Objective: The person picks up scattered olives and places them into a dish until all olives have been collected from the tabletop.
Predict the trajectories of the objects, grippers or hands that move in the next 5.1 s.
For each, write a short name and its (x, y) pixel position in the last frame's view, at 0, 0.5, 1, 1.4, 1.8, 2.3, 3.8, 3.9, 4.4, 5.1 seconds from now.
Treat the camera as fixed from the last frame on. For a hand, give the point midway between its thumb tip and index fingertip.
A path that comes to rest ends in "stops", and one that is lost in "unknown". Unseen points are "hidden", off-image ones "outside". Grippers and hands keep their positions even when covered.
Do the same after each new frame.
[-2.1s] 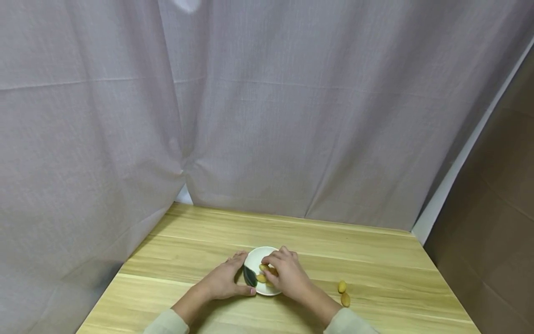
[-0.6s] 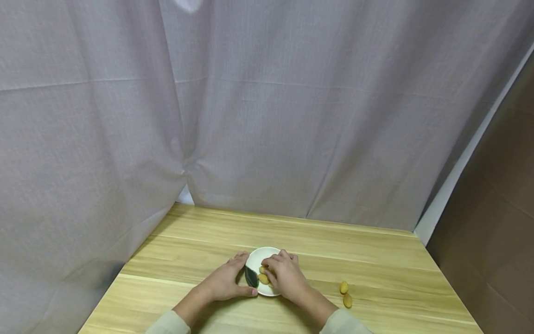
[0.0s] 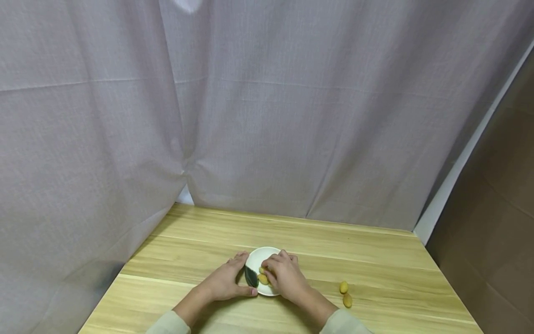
right hand: (272, 269) (275, 267) (288, 267) (298, 267) (307, 269) (321, 275) (344, 283) stops

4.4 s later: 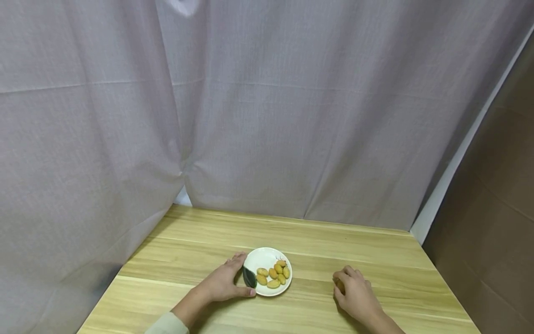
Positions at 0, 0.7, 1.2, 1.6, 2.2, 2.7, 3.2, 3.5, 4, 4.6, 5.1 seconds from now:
yellow olive: hidden hidden (325, 274) (317, 275) (318, 279) (312, 275) (297, 266) (290, 263) (277, 261) (267, 259) (264, 263)
right hand: (342, 283) (339, 279) (328, 272) (323, 274) (323, 282) (317, 273) (302, 265) (294, 261) (280, 259) (271, 259) (271, 261)

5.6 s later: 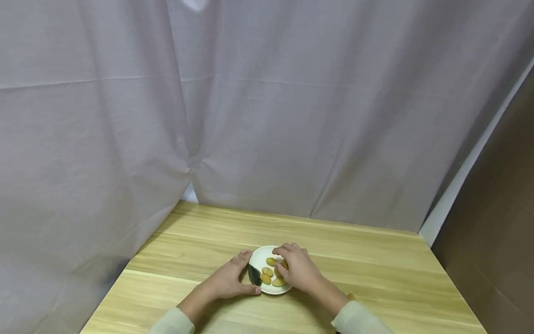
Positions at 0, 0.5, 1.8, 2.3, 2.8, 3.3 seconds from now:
yellow olive: (351, 297) hidden hidden hidden (343, 287) hidden
right hand: (283, 259) (311, 264) (347, 292) (349, 294) (344, 286) unknown

